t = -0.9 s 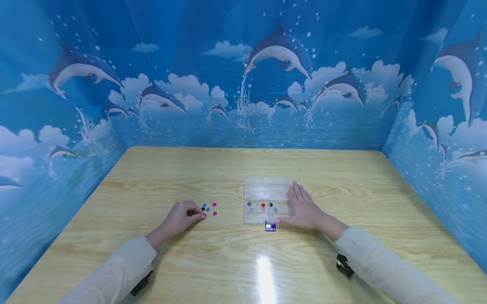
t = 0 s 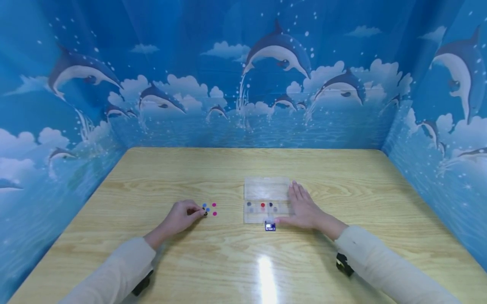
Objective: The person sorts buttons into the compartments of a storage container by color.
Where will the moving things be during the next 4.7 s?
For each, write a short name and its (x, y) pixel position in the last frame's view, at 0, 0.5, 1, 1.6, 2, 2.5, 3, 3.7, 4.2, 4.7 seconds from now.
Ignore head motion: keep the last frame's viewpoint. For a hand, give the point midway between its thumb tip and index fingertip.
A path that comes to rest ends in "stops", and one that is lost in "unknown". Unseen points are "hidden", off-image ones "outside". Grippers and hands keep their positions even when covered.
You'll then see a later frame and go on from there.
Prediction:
black button: (205, 214) (209, 211) (213, 209) (225, 207) (232, 205) (240, 201) (248, 200) (260, 198) (270, 199) (277, 199)
left hand: (202, 215) (206, 212) (210, 210) (222, 208) (229, 206) (237, 202) (245, 201) (258, 199) (268, 199) (275, 200)

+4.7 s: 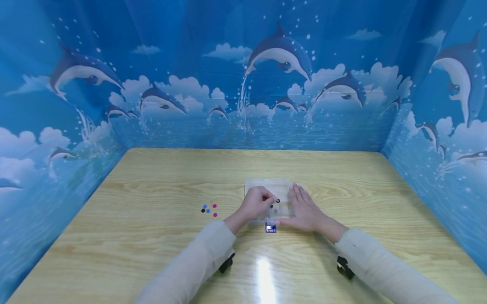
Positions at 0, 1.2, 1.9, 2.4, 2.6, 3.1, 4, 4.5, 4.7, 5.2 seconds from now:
black button: (278, 201) (288, 206) (286, 211) stops
left hand: (276, 201) (287, 207) (282, 203) (276, 204) (274, 204) (265, 203) (251, 205) (241, 208) (238, 209) (230, 210)

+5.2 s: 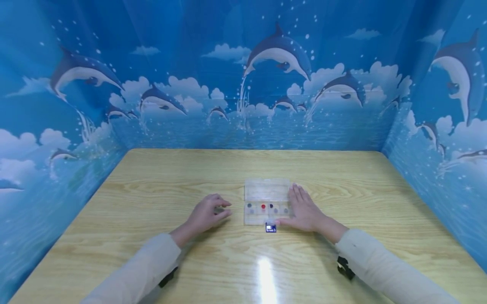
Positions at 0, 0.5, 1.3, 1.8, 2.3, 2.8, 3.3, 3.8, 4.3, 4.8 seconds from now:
left hand: (230, 210) (221, 211) (208, 213) (203, 212) (202, 212) (202, 211) (202, 211) (200, 211) (200, 210) (205, 208)

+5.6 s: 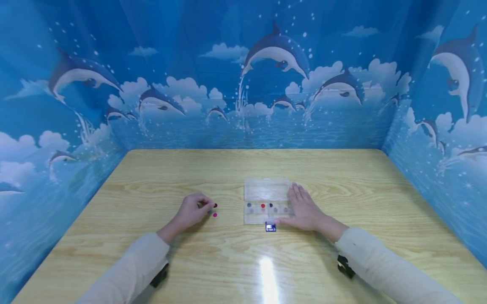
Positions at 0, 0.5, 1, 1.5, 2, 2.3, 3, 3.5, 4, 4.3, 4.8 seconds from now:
black button: (215, 205) (221, 204) (224, 203) (229, 201) (236, 200) (239, 200) (249, 199) (258, 199) (268, 199) (272, 201) (279, 202)
left hand: (213, 206) (218, 206) (221, 204) (226, 203) (233, 201) (236, 201) (246, 200) (256, 199) (265, 200) (269, 202) (277, 204)

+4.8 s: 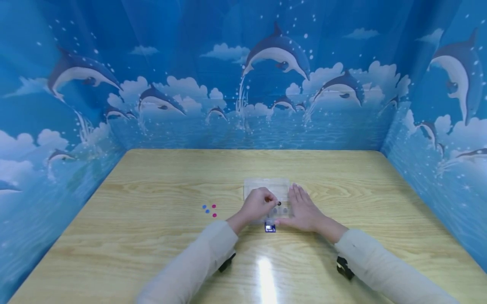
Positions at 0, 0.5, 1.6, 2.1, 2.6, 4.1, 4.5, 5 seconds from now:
left hand: (277, 204) (281, 205) (273, 201) (271, 204) (264, 204) (240, 204) (235, 204) (229, 206)

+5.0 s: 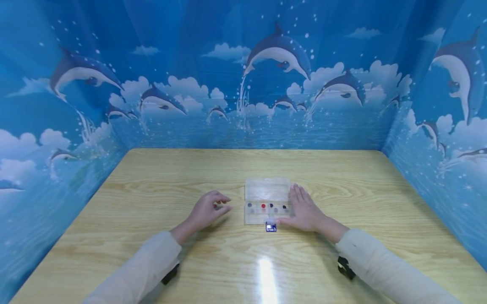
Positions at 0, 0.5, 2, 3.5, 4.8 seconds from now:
left hand: (230, 205) (223, 209) (215, 215) (212, 215) (216, 213)

